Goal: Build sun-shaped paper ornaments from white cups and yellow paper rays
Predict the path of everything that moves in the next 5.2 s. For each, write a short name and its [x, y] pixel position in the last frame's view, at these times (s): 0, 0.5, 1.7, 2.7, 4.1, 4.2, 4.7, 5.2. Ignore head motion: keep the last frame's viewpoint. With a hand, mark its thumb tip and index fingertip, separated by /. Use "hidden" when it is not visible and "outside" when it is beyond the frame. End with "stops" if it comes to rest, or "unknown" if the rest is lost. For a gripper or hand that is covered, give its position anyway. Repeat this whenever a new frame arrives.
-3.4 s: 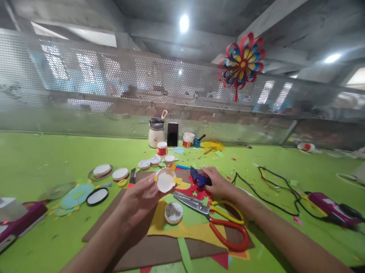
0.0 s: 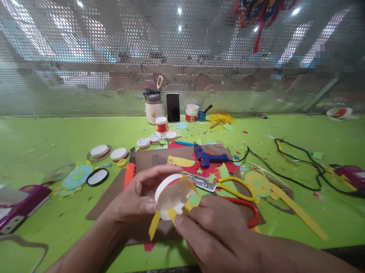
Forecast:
white cup base with yellow paper tabs: [173, 196] [173, 196] [173, 196] [170, 189] [165, 169] [163, 166] [159, 159] [166, 166]
short yellow paper ray: [173, 215] [174, 215] [176, 220] [174, 211] [178, 174] [177, 169] hidden hidden
left hand: [157, 207]/[179, 171] [157, 205]/[178, 170] [156, 206]/[180, 170] [156, 197]/[174, 164] [157, 163]/[166, 159] [155, 160]/[163, 156] [151, 153]/[157, 151] [161, 160]/[169, 158]
right hand: [192, 234]/[176, 227] [191, 232]/[178, 226] [186, 228]/[174, 216] [189, 232]/[180, 217] [194, 171]/[190, 174] [196, 166]/[192, 170] [196, 162]/[189, 160] [167, 194]/[160, 168]

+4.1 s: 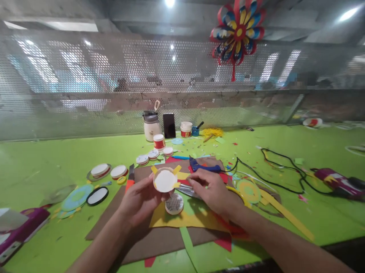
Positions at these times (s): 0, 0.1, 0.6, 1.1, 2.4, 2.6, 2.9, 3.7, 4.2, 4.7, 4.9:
white cup base with yellow paper tabs: [165, 180] [163, 178] [160, 172] [166, 177] [163, 178] [162, 178] [161, 179] [145, 167] [155, 172] [122, 158] [113, 158]
white cup base with drawn crosshatch pattern: [174, 204] [174, 204] [174, 204] [174, 204] [174, 204] [174, 204] [174, 204] [176, 204] [188, 174] [187, 176] [187, 181]
left hand: [158, 175]/[165, 171] [156, 173]/[163, 168] [153, 167]/[157, 165] [161, 173]/[168, 171] [155, 175]/[163, 169] [152, 176]/[161, 166] [150, 175]/[156, 164] [135, 163]/[141, 161] [149, 168]/[152, 165] [110, 158]/[122, 154] [98, 157]/[112, 152]
right hand: [190, 181]/[187, 184] [192, 177]/[189, 181] [191, 172]/[185, 171] [167, 202]/[161, 178] [179, 205]/[174, 179] [177, 206]/[173, 178] [174, 212]/[173, 178] [174, 218]/[166, 190] [194, 181]/[183, 161] [187, 188]/[183, 168] [187, 191]/[180, 174]

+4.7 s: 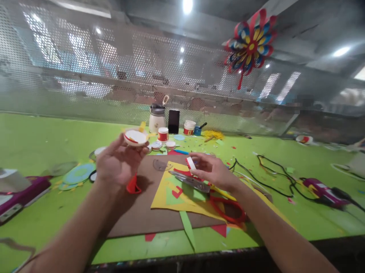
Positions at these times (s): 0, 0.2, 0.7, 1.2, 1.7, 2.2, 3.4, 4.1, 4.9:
white cup base with yellow paper tabs: [136, 138] [128, 136] [163, 153] [167, 157] [143, 142] [145, 146] [168, 162] [169, 165] [172, 166]
white cup base with drawn crosshatch pattern: [191, 165] [190, 171] [193, 174] [177, 169] [156, 156] [156, 158] [180, 177] [181, 179] [183, 183]
long yellow paper strip with red centre piece: [177, 192] [177, 192] [177, 192] [177, 192] [173, 192] [176, 202] [173, 166] [172, 163] [174, 162]
left hand: [125, 136]/[137, 134] [114, 133]/[129, 130] [159, 151]/[165, 150] [162, 153]/[168, 148] [136, 139]/[141, 137] [138, 142]/[144, 139] [164, 156]/[170, 153] [166, 160]/[171, 157] [166, 161]/[174, 157]
right hand: [192, 174]/[188, 158] [191, 179]/[185, 162] [188, 181]/[186, 164] [171, 179]/[173, 153] [171, 189]/[166, 186] [176, 184]/[177, 187] [172, 150]/[175, 151] [171, 149]/[172, 149] [168, 150]/[169, 148]

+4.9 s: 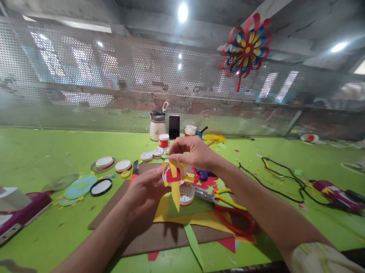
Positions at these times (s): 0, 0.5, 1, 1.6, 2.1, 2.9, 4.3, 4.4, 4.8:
white cup base with yellow paper tabs: [173, 175] [168, 169] [159, 162] [161, 161] [165, 163] [169, 165] [173, 168] [173, 169] [175, 170]
white cup base with drawn crosshatch pattern: [186, 194] [181, 187] [176, 177] [201, 155] [203, 154] [208, 155] [185, 165] [186, 166] [188, 169]
long yellow paper strip with red centre piece: [174, 177] [167, 170] [159, 164] [162, 162] [166, 164] [171, 166] [177, 173] [177, 173] [180, 171]
left hand: [167, 170]/[175, 166] [159, 164]/[169, 157] [149, 159]/[158, 149] [153, 159]/[161, 151] [158, 161]/[164, 154] [163, 163]/[169, 159] [173, 173]/[176, 159] [174, 173]/[177, 159] [176, 178]/[176, 161]
right hand: [169, 160]/[170, 156] [187, 145]/[182, 155] [179, 187]/[173, 166] [207, 158]/[200, 145] [213, 151]/[203, 150] [218, 154]/[204, 151] [187, 177]/[188, 154] [187, 178]/[189, 156] [191, 182]/[192, 158]

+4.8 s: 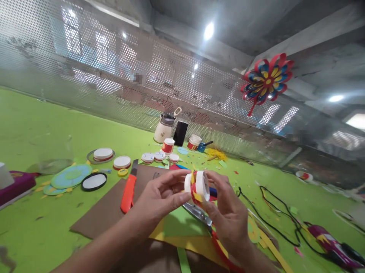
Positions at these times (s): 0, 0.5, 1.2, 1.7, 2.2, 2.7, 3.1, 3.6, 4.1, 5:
white cup base with drawn crosshatch pattern: [202, 187] [201, 188] [201, 191] [200, 191] [203, 189] [203, 189] [205, 191] [203, 190] [196, 186] [185, 187]
long yellow paper strip with red centre piece: [195, 188] [193, 186] [195, 187] [194, 187] [193, 186] [193, 185] [194, 187] [192, 185] [191, 176] [193, 195]
left hand: [191, 195]/[192, 175] [192, 197]/[192, 174] [191, 199]/[192, 175] [191, 200]/[194, 174] [191, 195]/[194, 173] [191, 192]/[193, 172] [190, 194]/[192, 173] [189, 192]/[192, 172] [187, 195]/[190, 169] [189, 182]/[190, 182]
right hand: [203, 202]/[208, 175] [203, 204]/[209, 178] [202, 207]/[210, 182] [200, 206]/[213, 181] [203, 204]/[214, 178] [203, 203]/[213, 179] [208, 207]/[216, 182] [204, 203]/[214, 182] [197, 201]/[207, 180] [202, 182]/[196, 187]

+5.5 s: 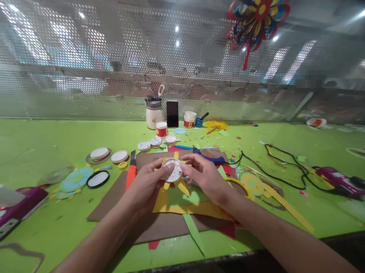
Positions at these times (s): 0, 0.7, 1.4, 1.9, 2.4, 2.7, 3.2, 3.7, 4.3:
white cup base with yellow paper tabs: [171, 169] [173, 166] [174, 163] [180, 170] [184, 173] [186, 173] [188, 174] [187, 173] [182, 168]
white cup base with drawn crosshatch pattern: [172, 171] [174, 168] [174, 165] [181, 173] [186, 176] [187, 178] [190, 181] [189, 179] [183, 174]
long yellow paper strip with red centre piece: [179, 182] [176, 178] [176, 176] [179, 172] [184, 174] [187, 163] [190, 165] [190, 163] [183, 158]
left hand: [176, 163]/[182, 163] [173, 163]/[171, 154] [175, 164]/[174, 155] [183, 171]/[180, 159] [188, 175]/[185, 162] [187, 178]/[186, 163] [185, 184]/[188, 163] [185, 182]/[187, 161] [178, 177]/[180, 156]
right hand: [180, 166]/[180, 161] [179, 169]/[180, 157] [180, 168]/[181, 157] [185, 158]/[184, 156] [186, 156]/[186, 162] [191, 157]/[189, 163] [196, 160]/[191, 162] [199, 161]/[194, 157] [195, 170]/[187, 165]

